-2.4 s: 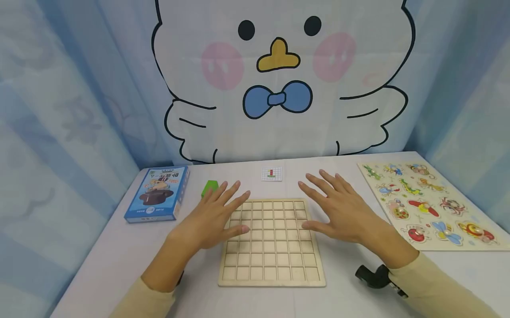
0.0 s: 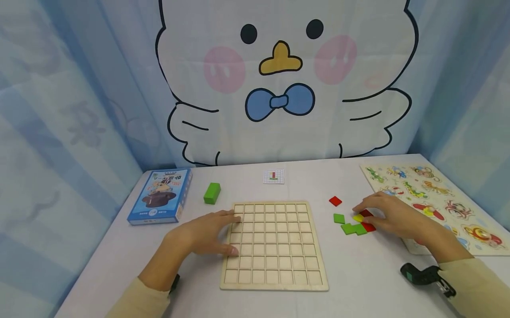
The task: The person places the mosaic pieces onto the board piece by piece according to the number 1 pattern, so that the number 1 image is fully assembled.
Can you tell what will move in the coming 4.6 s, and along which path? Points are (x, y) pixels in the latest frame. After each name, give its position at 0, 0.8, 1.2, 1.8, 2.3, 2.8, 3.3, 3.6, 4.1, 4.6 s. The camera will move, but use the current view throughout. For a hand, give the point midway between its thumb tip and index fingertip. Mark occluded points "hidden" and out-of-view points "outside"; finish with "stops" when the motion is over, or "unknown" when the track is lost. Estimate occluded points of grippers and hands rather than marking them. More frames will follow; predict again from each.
yellow triangular mosaic piece: (359, 218) (357, 215) (354, 213) (356, 214) (358, 211) (352, 210) (338, 204) (331, 202) (313, 197) (299, 194)
left hand: (242, 234) (240, 236) (237, 237) stops
right hand: (358, 217) (354, 214) (349, 214) (353, 216) (353, 217) (349, 212) (339, 204) (332, 202) (315, 198) (301, 195)

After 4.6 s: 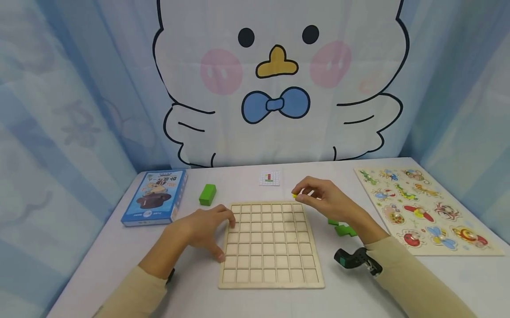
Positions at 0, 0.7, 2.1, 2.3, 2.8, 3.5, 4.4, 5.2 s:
yellow triangular mosaic piece: (295, 195) (275, 194) (253, 212) (254, 214) (255, 215) stops
right hand: (297, 196) (277, 195) (254, 212) (254, 215) (255, 215) (259, 218) (289, 210) (318, 204)

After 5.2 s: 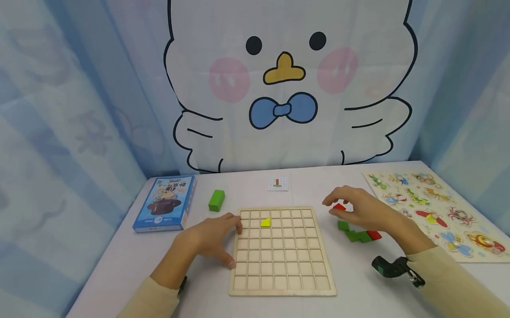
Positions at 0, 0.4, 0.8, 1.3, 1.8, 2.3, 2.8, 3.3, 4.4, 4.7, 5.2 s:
red square mosaic piece: (372, 221) (372, 221) (372, 221) (372, 221) (372, 221) (372, 221) (372, 220) (365, 207) (332, 194) (322, 191) (308, 190)
right hand: (328, 209) (343, 207) (352, 204) (368, 209) (371, 213) (372, 220) (371, 221) (363, 208) (332, 196) (322, 192) (308, 191)

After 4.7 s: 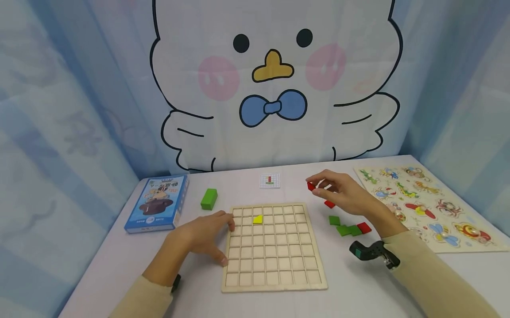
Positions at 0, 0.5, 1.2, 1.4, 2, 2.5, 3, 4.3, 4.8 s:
red square mosaic piece: (311, 186) (297, 186) (281, 188) (279, 190) (272, 192) (267, 197) (268, 208) (269, 216) (270, 216)
right hand: (312, 188) (298, 188) (283, 189) (281, 192) (272, 193) (269, 196) (269, 209) (263, 219) (266, 217)

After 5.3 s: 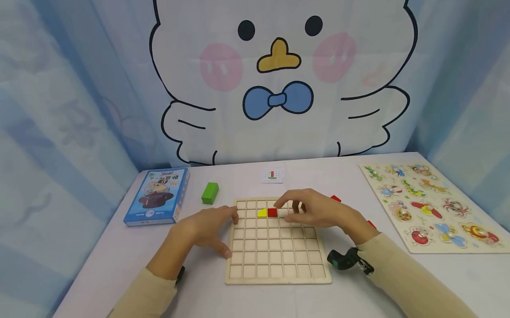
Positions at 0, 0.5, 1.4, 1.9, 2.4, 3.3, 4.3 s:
red square mosaic piece: (371, 224) (371, 224) (371, 224) (371, 224) (371, 224) (371, 228) (352, 212)
right hand: (281, 213) (301, 212) (332, 209) (346, 213) (357, 217) (366, 225) (351, 213)

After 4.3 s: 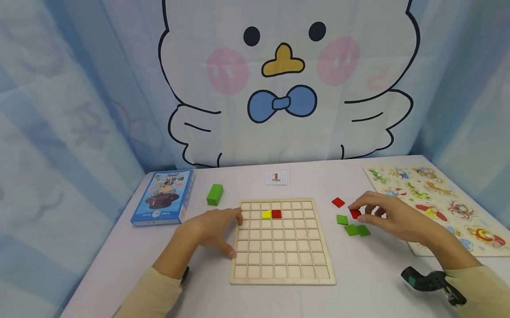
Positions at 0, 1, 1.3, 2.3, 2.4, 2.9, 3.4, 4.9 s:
red square mosaic piece: (355, 213) (312, 202) (303, 203) (277, 216) (277, 217) (275, 222) stops
right hand: (354, 214) (312, 204) (303, 204) (279, 216) (278, 218) (275, 222) (278, 222) (313, 210)

